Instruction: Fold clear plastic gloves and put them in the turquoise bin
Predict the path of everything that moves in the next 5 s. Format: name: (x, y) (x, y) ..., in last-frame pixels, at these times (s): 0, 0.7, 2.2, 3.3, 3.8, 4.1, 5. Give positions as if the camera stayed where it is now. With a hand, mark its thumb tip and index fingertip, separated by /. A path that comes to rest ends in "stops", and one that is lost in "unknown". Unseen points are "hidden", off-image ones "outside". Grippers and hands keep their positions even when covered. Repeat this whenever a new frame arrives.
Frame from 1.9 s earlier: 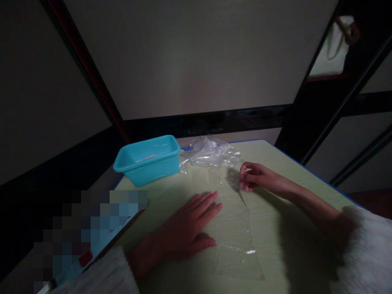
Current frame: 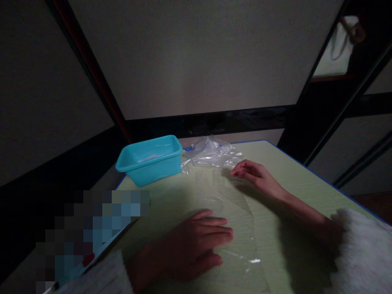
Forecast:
left hand: (227, 267)/(238, 242) outside/(248, 260) (200, 209)/(203, 195) (199, 210)/(203, 196) (200, 213)/(206, 196) (204, 218)/(213, 201) (201, 211)/(206, 212)
right hand: (235, 171)/(235, 172) (227, 187)/(219, 183) (231, 178)/(224, 174) (239, 179)/(227, 177) (238, 180)/(225, 178) (236, 184)/(222, 183) (243, 201)/(223, 209)

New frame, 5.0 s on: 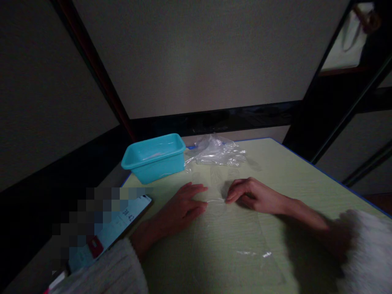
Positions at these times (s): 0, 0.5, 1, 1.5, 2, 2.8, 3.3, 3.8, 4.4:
clear plastic glove: (228, 222) (228, 223) (228, 223) (226, 224) (225, 223) (224, 227) (226, 231) (231, 223) (229, 212)
left hand: (204, 208)/(209, 209) (203, 211)/(206, 208) (200, 222)/(202, 209) (202, 207)/(205, 209) (212, 211)/(211, 219) (209, 209)/(218, 211) (202, 218)/(219, 221) (190, 204)/(221, 230) (212, 214)/(204, 220)
right hand: (247, 199)/(226, 207) (245, 196)/(229, 203) (244, 195)/(231, 202) (246, 259)/(245, 263) (258, 275)/(254, 287) (268, 276)/(248, 286) (264, 273)/(264, 274) (251, 221)/(250, 219) (235, 189)/(240, 189)

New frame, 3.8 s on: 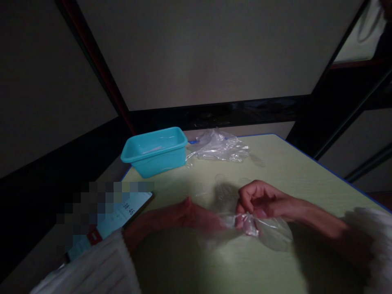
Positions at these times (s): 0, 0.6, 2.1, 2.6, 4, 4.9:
clear plastic glove: (236, 219) (232, 208) (227, 204) (225, 206) stops
left hand: (193, 200)/(224, 226) (216, 209)/(206, 215) (202, 219)/(198, 186) (204, 231)/(201, 184) (195, 196)/(200, 189) (228, 259)/(233, 215)
right hand: (258, 217)/(255, 215) (240, 184)/(243, 185) (247, 207)/(237, 180) (249, 215)/(235, 183) (244, 194)/(240, 192) (249, 236)/(226, 195)

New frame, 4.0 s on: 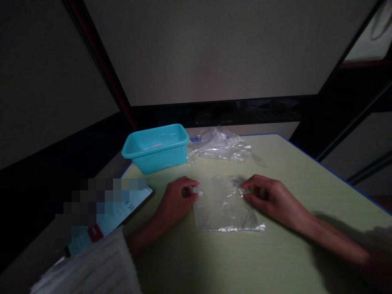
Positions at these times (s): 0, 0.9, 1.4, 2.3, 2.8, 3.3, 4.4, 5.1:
clear plastic glove: (224, 204) (226, 206) (227, 207) (226, 210) (224, 210) (229, 201) (226, 215) (225, 213)
left hand: (195, 194)/(201, 187) (228, 258)/(234, 215) (224, 263)/(235, 223) (229, 263)/(229, 219) (225, 246)/(216, 222) (208, 215)/(217, 214) (206, 195)/(198, 201) (193, 187)/(199, 182)
right hand: (245, 194)/(241, 192) (249, 235)/(227, 194) (259, 240)/(229, 187) (261, 243)/(241, 219) (258, 235)/(246, 234) (255, 203)/(253, 211) (237, 182)/(243, 189) (243, 187)/(234, 185)

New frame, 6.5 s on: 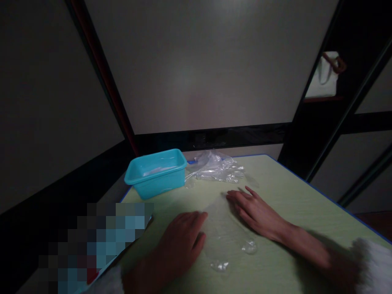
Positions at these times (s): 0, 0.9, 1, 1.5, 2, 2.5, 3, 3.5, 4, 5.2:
clear plastic glove: (224, 230) (223, 232) (222, 233) (233, 231) (234, 239) (234, 238) (234, 235) (234, 233) (232, 233) (232, 228)
left hand: (200, 233)/(208, 217) (194, 226)/(200, 214) (194, 226)/(201, 214) (204, 245)/(221, 233) (206, 236)/(212, 212) (214, 254)/(212, 212) (219, 263)/(210, 210) (220, 264)/(209, 209) (222, 254)/(213, 211) (213, 256)/(208, 209)
right hand: (237, 207)/(225, 199) (246, 222)/(232, 225) (248, 222)/(235, 225) (246, 208)/(233, 204) (245, 238)/(227, 198) (246, 237)/(230, 198) (254, 271)/(229, 205) (253, 254)/(231, 199) (223, 256)/(216, 208) (258, 251)/(234, 195)

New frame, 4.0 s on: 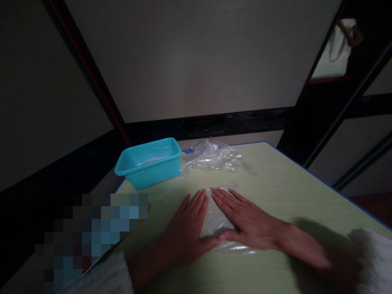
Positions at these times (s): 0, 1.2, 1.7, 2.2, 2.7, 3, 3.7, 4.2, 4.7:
clear plastic glove: (228, 220) (228, 216) (222, 217) (222, 217) (220, 219) (220, 218) (218, 214) (217, 209) (217, 210)
left hand: (218, 241)/(209, 199) (208, 242)/(204, 198) unknown
right hand: (218, 244)/(212, 197) (253, 237)/(230, 184) (260, 219)/(243, 209) (248, 208)/(242, 213) (254, 261)/(244, 244) (249, 249)/(246, 250) (246, 235)/(246, 247) (248, 230)/(242, 234) (241, 228)/(234, 226)

